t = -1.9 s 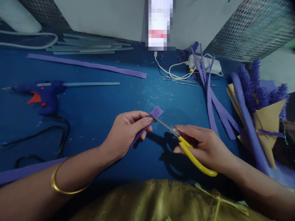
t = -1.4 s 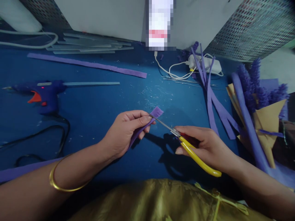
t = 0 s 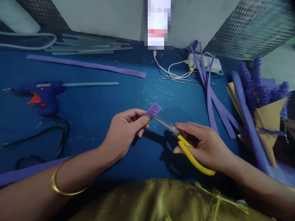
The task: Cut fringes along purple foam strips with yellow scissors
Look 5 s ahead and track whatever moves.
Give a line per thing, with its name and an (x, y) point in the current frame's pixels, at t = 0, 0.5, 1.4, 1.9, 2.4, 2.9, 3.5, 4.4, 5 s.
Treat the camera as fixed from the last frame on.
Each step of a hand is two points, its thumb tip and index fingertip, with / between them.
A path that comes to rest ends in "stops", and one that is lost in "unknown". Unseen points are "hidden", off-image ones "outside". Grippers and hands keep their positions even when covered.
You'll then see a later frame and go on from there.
right hand: (171, 149)/(170, 129) (171, 149)/(170, 132) (172, 150)/(170, 131) (173, 150)/(170, 136) (173, 149)/(170, 134) (171, 150)/(169, 130) (172, 150)/(169, 130) (173, 150)/(170, 132) (172, 149)/(170, 135)

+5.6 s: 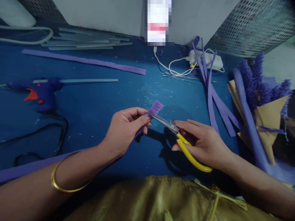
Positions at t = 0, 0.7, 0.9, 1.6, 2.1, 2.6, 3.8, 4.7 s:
right hand: (170, 146)/(169, 127) (172, 147)/(171, 127) (172, 147)/(170, 128) (172, 148)/(170, 129) (173, 148)/(168, 134) (171, 146)/(169, 129) stops

